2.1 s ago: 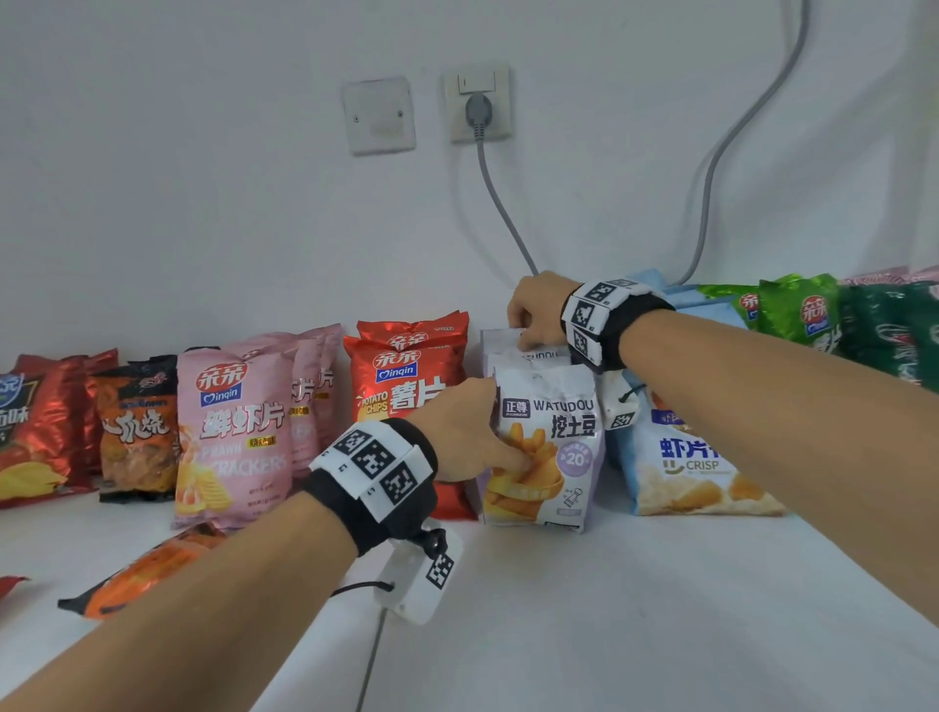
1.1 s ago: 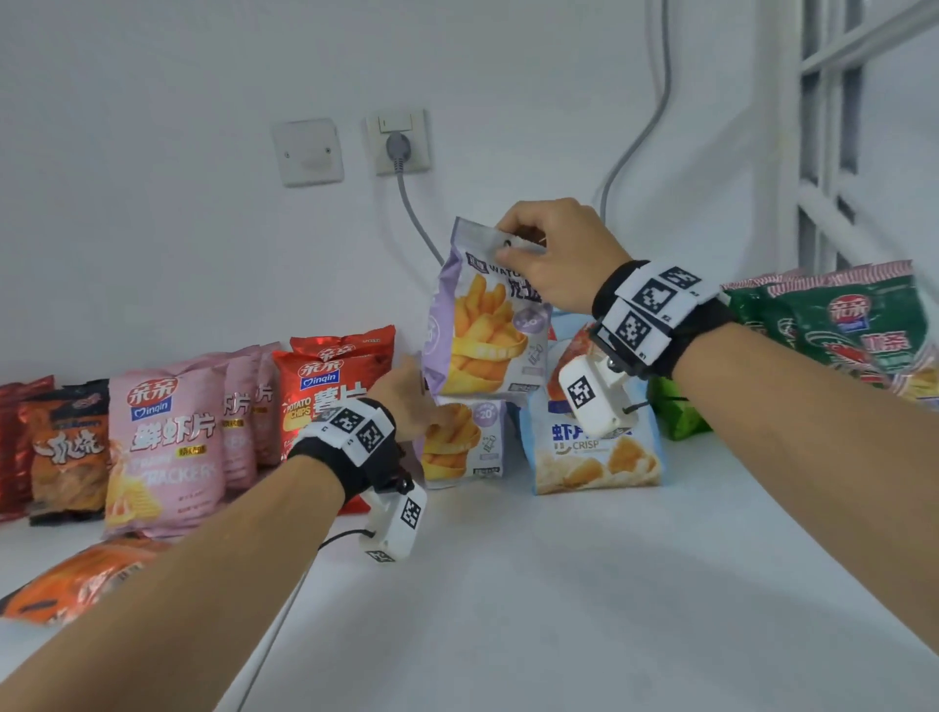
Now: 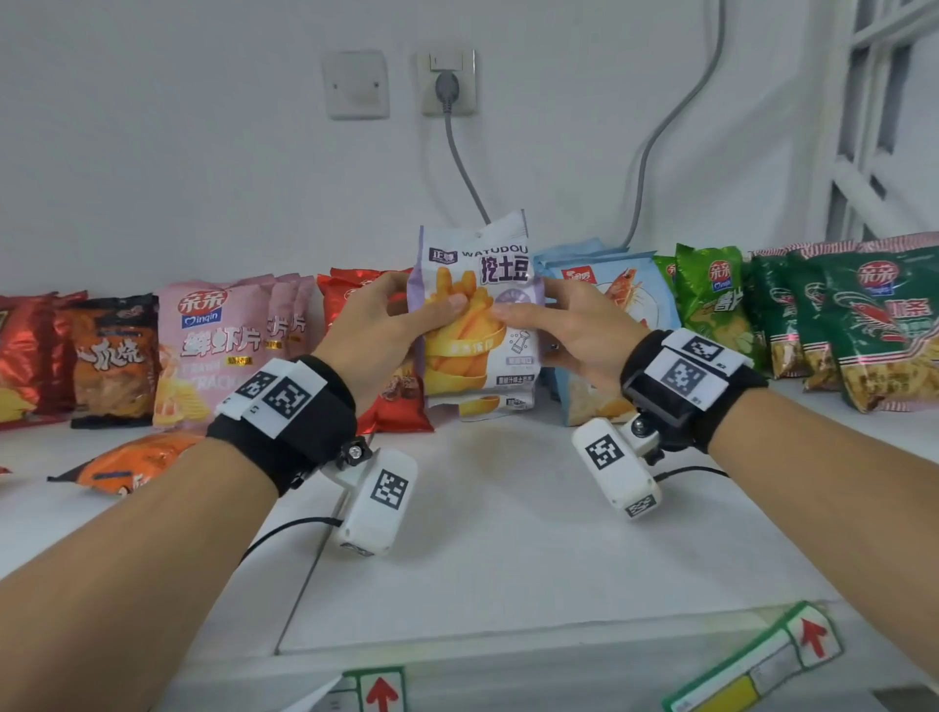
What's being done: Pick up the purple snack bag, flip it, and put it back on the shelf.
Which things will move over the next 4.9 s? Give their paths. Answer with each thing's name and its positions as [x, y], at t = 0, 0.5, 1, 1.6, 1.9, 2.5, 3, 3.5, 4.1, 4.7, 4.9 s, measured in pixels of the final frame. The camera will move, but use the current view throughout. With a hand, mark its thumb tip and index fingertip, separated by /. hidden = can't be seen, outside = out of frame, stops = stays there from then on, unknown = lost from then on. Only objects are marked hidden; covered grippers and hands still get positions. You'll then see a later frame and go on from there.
purple and white potato snack bag: [477, 311] [473, 286] [470, 287] [491, 306] [472, 275] [474, 279] [486, 297] [487, 277] [488, 262] [476, 271] [483, 280]
left hand: [464, 300]/[448, 285] [439, 287]/[439, 286] [449, 286]/[439, 286] [479, 296]/[471, 306] [453, 278]/[453, 283] [437, 281]/[453, 275] [465, 298]/[459, 288] [453, 290]/[434, 293] [446, 286]/[435, 289] [455, 285]/[452, 286] [453, 290]/[450, 286]
right hand: [491, 313]/[490, 300] [505, 289]/[489, 292] [509, 288]/[494, 294] [494, 307]/[489, 305] [505, 287]/[498, 294] [506, 280]/[493, 273] [493, 300]/[494, 283] [502, 288]/[502, 283] [516, 282]/[500, 292] [517, 275]/[500, 285] [536, 284]/[512, 291]

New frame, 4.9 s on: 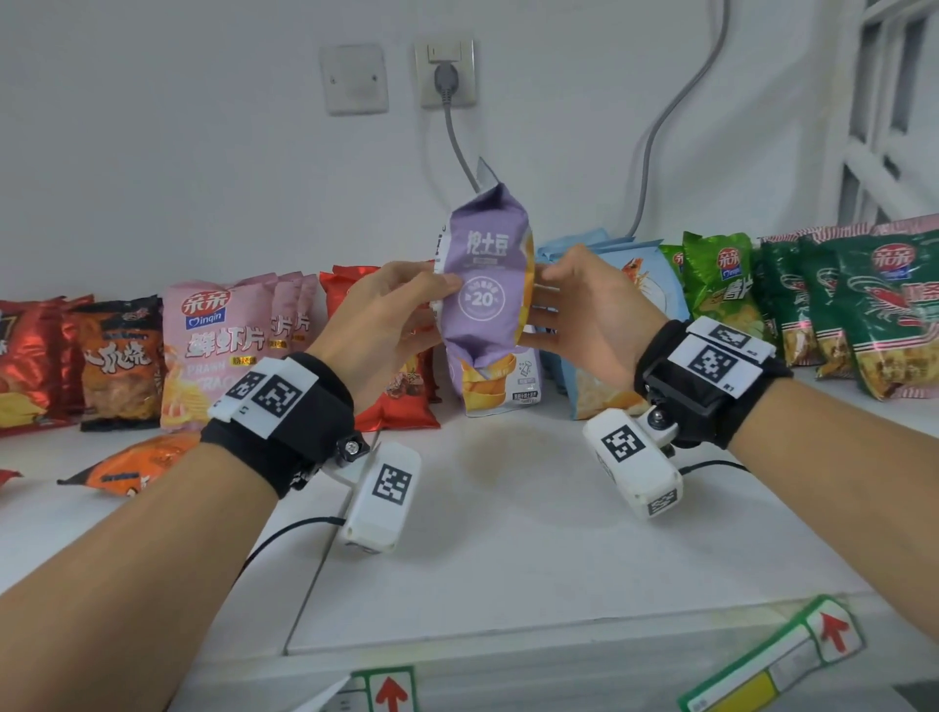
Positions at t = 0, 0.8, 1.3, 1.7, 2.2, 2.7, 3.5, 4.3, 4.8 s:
purple and white potato snack bag: [486, 273] [477, 296] [482, 306] [492, 287] [493, 278] [509, 362] [508, 362] [508, 358] [507, 355]
purple and white potato snack bag: hidden hidden hidden hidden hidden hidden [482, 295] [477, 287] [480, 244]
left hand: [455, 284]/[452, 280] [461, 266]/[478, 285] [459, 275]/[475, 307] [468, 347]/[456, 265] [487, 338]/[464, 252] [502, 378]/[514, 342] [499, 372]/[512, 340] [498, 370]/[511, 343] [498, 364]/[502, 350]
right hand: [540, 275]/[516, 284] [508, 276]/[501, 300] [507, 281]/[502, 310] [519, 335]/[523, 273] [512, 333]/[516, 272] [518, 256]/[521, 244] [475, 274]/[479, 263] [487, 271]/[487, 264] [493, 198]/[484, 197]

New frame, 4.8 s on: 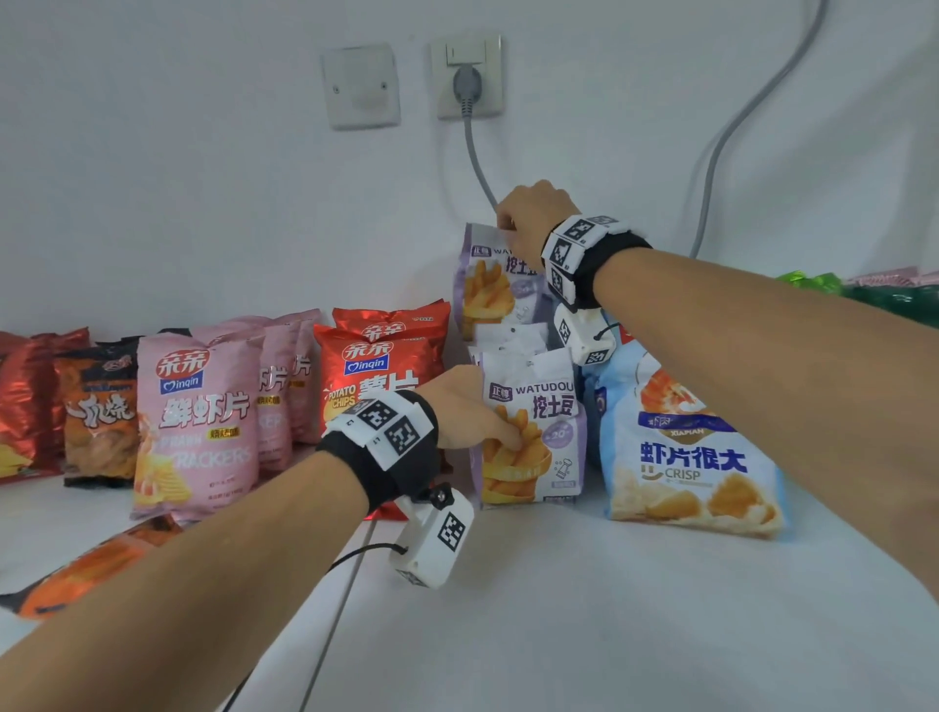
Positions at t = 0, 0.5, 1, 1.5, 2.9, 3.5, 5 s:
purple and white potato snack bag: [530, 430] [534, 414] [532, 414] [529, 452] stops
purple and white potato snack bag: [502, 286] [501, 241] [541, 239] [586, 325] [507, 375] [504, 385] [514, 383]
left hand: [518, 446]/[523, 424] [526, 431]/[513, 376] [522, 418]/[489, 365] [480, 348]/[504, 354] [481, 381]/[441, 363] [509, 390]/[489, 371] [490, 393]/[495, 359]
right hand: [519, 232]/[508, 229] [534, 172]/[522, 175] [588, 159]/[576, 171] [598, 240]/[593, 251] [547, 382]/[536, 380] [548, 395]/[512, 373] [538, 401]/[519, 374]

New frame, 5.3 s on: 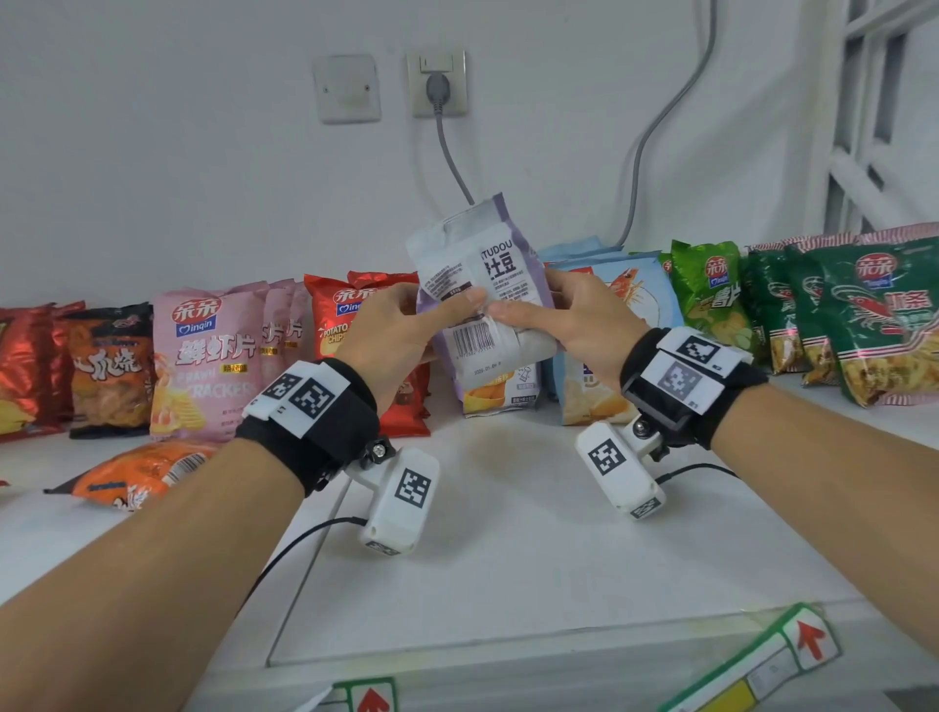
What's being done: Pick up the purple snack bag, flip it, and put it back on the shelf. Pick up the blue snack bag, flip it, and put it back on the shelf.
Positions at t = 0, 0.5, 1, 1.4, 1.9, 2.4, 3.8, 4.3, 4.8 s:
purple and white potato snack bag: [481, 291] [496, 266] [488, 257] [492, 290] [493, 278] [482, 276] [500, 288] [502, 327] [504, 354]
left hand: [477, 294]/[467, 290] [477, 281]/[446, 281] [452, 275]/[448, 271] [482, 268]/[474, 288] [448, 257]/[451, 291] [452, 279]/[465, 288] [488, 338]/[453, 269] [482, 334]/[475, 313] [481, 358]/[475, 352]
right hand: [491, 305]/[486, 287] [498, 297]/[505, 274] [507, 279]/[486, 284] [491, 298]/[481, 295] [501, 285]/[497, 289] [510, 280]/[500, 297] [515, 326]/[518, 267] [582, 268]/[611, 231] [624, 355]/[652, 352]

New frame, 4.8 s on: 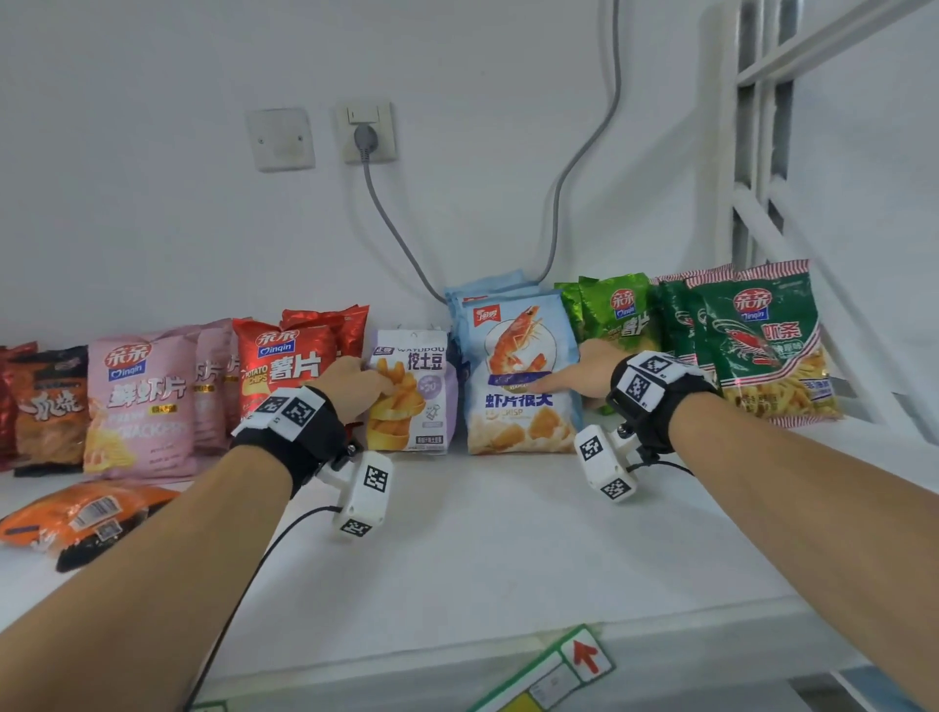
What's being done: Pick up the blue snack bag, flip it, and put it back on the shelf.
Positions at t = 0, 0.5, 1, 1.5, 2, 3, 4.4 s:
purple and white potato snack bag: [409, 391] [422, 403] [435, 373] stops
blue shrimp crisp bag: [519, 373] [552, 339] [576, 318] [560, 303] [573, 313] [567, 318] [577, 285]
left hand: [393, 394]/[391, 387] [404, 349]/[365, 335] [545, 332]/[503, 311] [514, 321]/[487, 300] [576, 323]/[538, 316] [575, 339]/[565, 324] [545, 332]/[520, 318]
right hand: [522, 388]/[557, 382] [561, 360]/[564, 349] [587, 336]/[591, 314] [585, 336]/[569, 315] [577, 342]/[576, 321] [579, 332]/[587, 305] [605, 314]/[586, 301]

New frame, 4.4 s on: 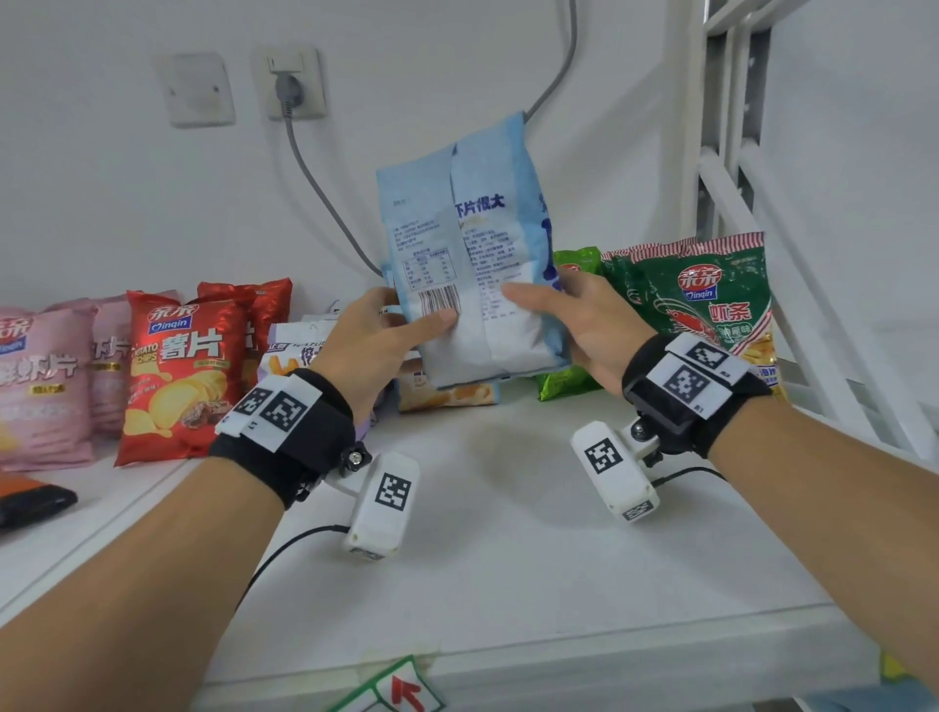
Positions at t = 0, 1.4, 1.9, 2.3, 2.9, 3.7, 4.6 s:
blue shrimp crisp bag: [472, 255] [481, 264] [488, 319] [488, 323] [504, 304] [549, 217] [564, 190]
blue shrimp crisp bag: [445, 385] [445, 385] [445, 385] [445, 385] [445, 385] [440, 331] [456, 339]
left hand: [447, 310]/[429, 294] [420, 261]/[435, 283] [426, 290]/[449, 306] [436, 295]/[449, 319] [440, 324]/[441, 273] [445, 326]/[412, 296] [480, 341]/[422, 323]
right hand: [506, 290]/[496, 275] [508, 284]/[506, 290] [520, 278]/[489, 297] [510, 291]/[493, 311] [546, 314]/[529, 277] [543, 266]/[559, 234] [567, 238]/[577, 212]

